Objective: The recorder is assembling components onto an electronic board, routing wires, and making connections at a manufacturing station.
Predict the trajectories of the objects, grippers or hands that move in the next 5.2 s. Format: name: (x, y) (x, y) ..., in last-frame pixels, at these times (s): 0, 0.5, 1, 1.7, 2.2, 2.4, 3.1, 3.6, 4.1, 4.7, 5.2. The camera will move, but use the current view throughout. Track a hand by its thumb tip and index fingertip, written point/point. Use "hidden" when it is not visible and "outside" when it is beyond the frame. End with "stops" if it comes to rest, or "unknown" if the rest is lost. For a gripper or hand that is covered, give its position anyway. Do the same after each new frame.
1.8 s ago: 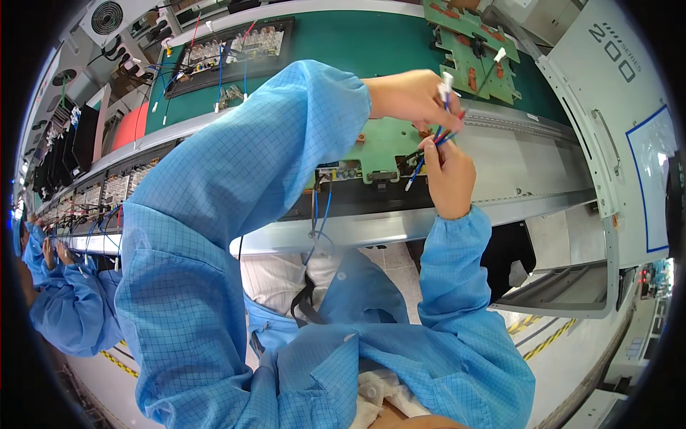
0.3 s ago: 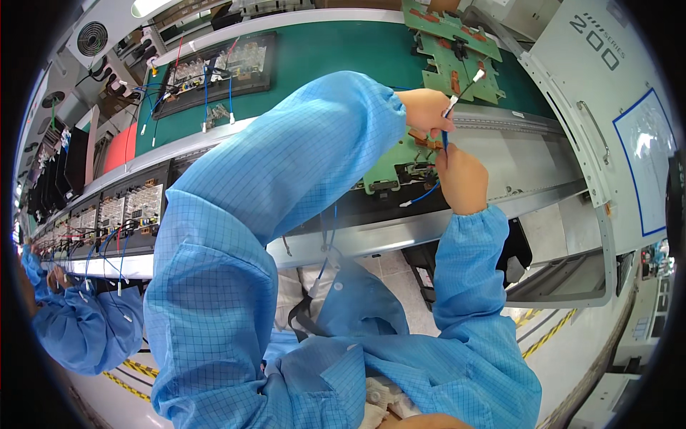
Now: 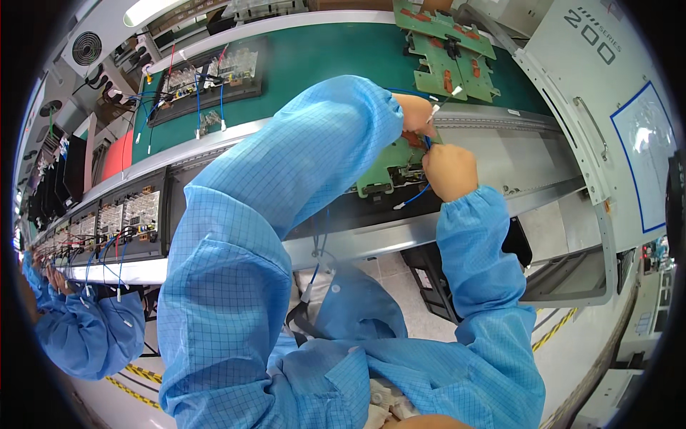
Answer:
bundle of colored wires with white connectors: (428, 142) (433, 185) (438, 186) (432, 142) (442, 139) (442, 139) (457, 152) (443, 145) (444, 150) (449, 153) (444, 149)
left hand: (436, 138)/(415, 131) (431, 134)/(408, 122) (429, 134)/(427, 129) (441, 135)/(424, 130) (440, 127)/(432, 126) (426, 132)/(432, 131) (431, 138)/(441, 140) (432, 139)/(431, 136) (436, 142)/(439, 138) (426, 126)/(443, 122) (329, 138)/(337, 129)
right hand: (429, 156)/(436, 162) (434, 146)/(439, 155) (443, 150)/(445, 156) (442, 156)/(444, 159) (446, 157)/(447, 161) (451, 156)/(452, 162) (466, 163)/(465, 154) (451, 147)/(448, 146) (450, 156)/(452, 153) (479, 117)/(470, 118) (422, 106)/(421, 113)

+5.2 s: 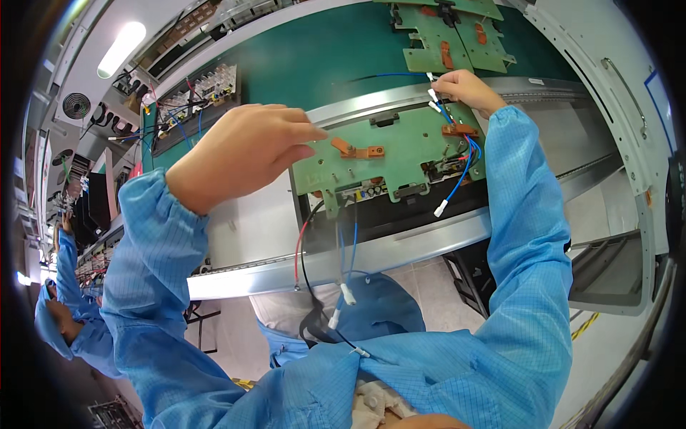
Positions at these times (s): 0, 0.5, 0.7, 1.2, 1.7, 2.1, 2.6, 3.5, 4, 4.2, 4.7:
bundle of colored wires with white connectors: (463, 135) (471, 135) (474, 135) (481, 156) stops
bundle of colored wires with white connectors: (336, 231) (336, 231) (336, 231) (336, 231) (400, 211) (406, 162) (410, 106) (421, 118) (421, 117) (423, 126) (443, 124)
left hand: (309, 151)/(320, 138) (260, 214)/(276, 194) (242, 235)/(258, 214) (262, 263)/(267, 244) (360, 232)/(362, 211) (360, 185)/(358, 176) (394, 126)/(391, 123) (404, 136)/(404, 124) (395, 131)/(402, 124) (390, 137)/(405, 128) (436, 145)/(434, 118)
right hand: (434, 86)/(434, 94) (443, 84)/(436, 81) (447, 79)/(438, 71) (487, 71)/(477, 68) (453, 218)/(449, 199) (412, 165)/(413, 158) (400, 117)/(407, 115) (399, 144)/(407, 126) (397, 140)/(395, 136) (402, 140)/(402, 131) (414, 139)/(422, 131)

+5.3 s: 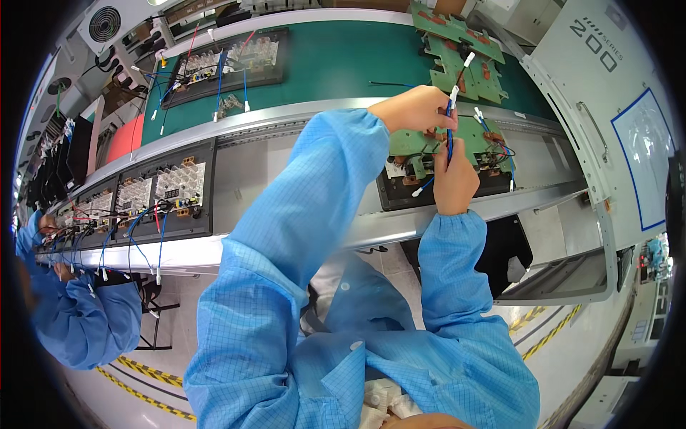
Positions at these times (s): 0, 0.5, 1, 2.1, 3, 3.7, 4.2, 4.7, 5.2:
bundle of colored wires with white connectors: (502, 147) (502, 147) (502, 147) (502, 147) (502, 147) (481, 151) (469, 150) (401, 146) (401, 146)
bundle of colored wires with white connectors: (449, 131) (442, 132) (423, 178) (460, 153) (440, 152) (438, 148) (438, 148) (438, 148) (463, 146)
left hand: (452, 126)/(448, 124) (444, 134)/(432, 121) (418, 115)/(412, 108) (424, 99)/(427, 101) (376, 128)/(382, 128) (379, 130)/(385, 130) (379, 131)/(385, 132) (378, 130)/(385, 131) (383, 138)/(387, 138)
right hand: (442, 147)/(447, 148) (441, 149)/(449, 152) (427, 145)/(435, 148) (457, 164)/(458, 174) (460, 162)/(455, 170) (526, 160)/(523, 169) (520, 160)/(515, 170) (536, 144)/(538, 148) (454, 102)/(458, 99)

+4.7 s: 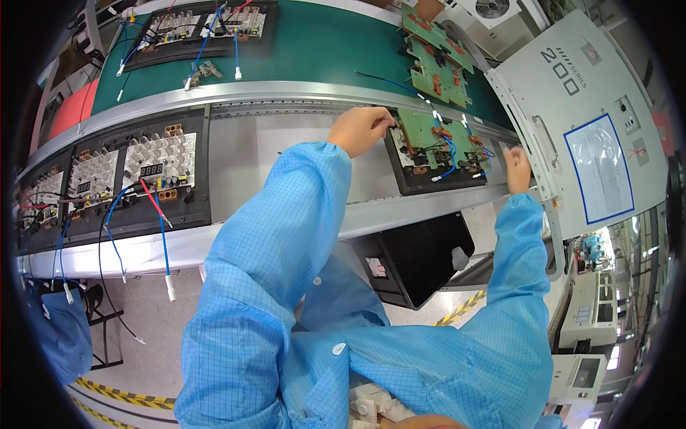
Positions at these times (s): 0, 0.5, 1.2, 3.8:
black circuit board carrier with green cover plate: (439, 148) (439, 148) (439, 148) (395, 138)
bundle of colored wires with white connectors: (448, 144) (446, 144) (445, 143) (404, 130)
left hand: (382, 123)/(385, 125) (387, 130)/(388, 131) (371, 129)/(374, 128) (294, 156)/(284, 157)
right hand: (501, 147)/(501, 150) (430, 104)/(432, 102) (432, 110)/(430, 99) (473, 140)/(460, 143)

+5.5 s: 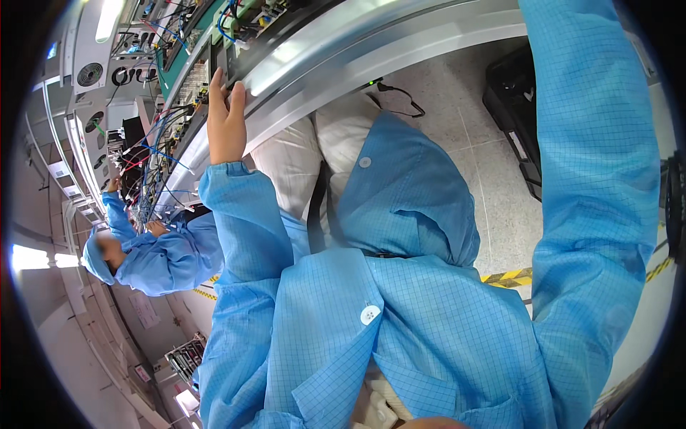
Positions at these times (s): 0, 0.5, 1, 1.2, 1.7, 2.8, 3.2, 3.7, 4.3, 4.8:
small metal spring clip: hidden hidden hidden hidden hidden hidden hidden outside (205, 71) (186, 88)
left hand: (239, 85)/(221, 71) (246, 81)/(230, 63) (261, 67)/(240, 42) (283, 64)/(264, 34) (290, 79)/(271, 43) (293, 74)/(275, 39) (288, 74)/(270, 39) (262, 84)/(241, 52) (199, 74)/(220, 73) (183, 96)/(193, 84)

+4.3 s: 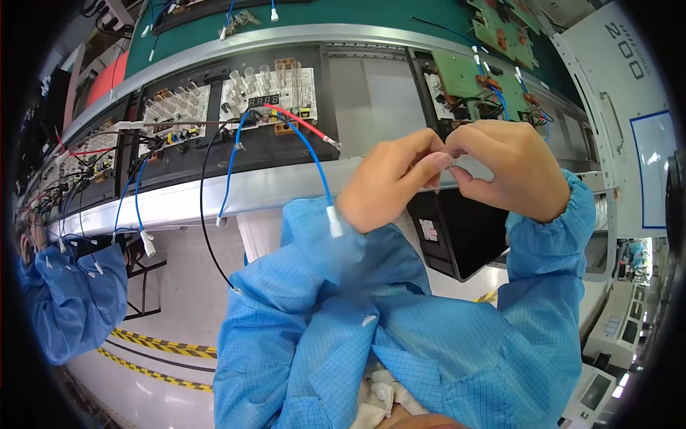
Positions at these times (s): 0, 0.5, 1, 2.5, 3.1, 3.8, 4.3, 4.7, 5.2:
small metal spring clip: (447, 159) (451, 171) (441, 179) (452, 197) (452, 203) (457, 194) (442, 180) (435, 84) (433, 73)
left hand: (446, 158)/(441, 164) (456, 182)/(457, 174) (439, 181)/(450, 184) (445, 204)/(450, 193) (456, 221)/(463, 202) (454, 205)/(461, 192) (438, 189)/(446, 177) (431, 77)/(427, 72) (432, 63)/(427, 61)
right hand: (467, 167)/(461, 152) (450, 183)/(457, 162) (440, 182)/(445, 171) (447, 190)/(447, 191) (449, 197)/(451, 200) (451, 186)/(459, 194) (445, 183)/(453, 176) (541, 193)/(559, 168) (523, 163)/(534, 141)

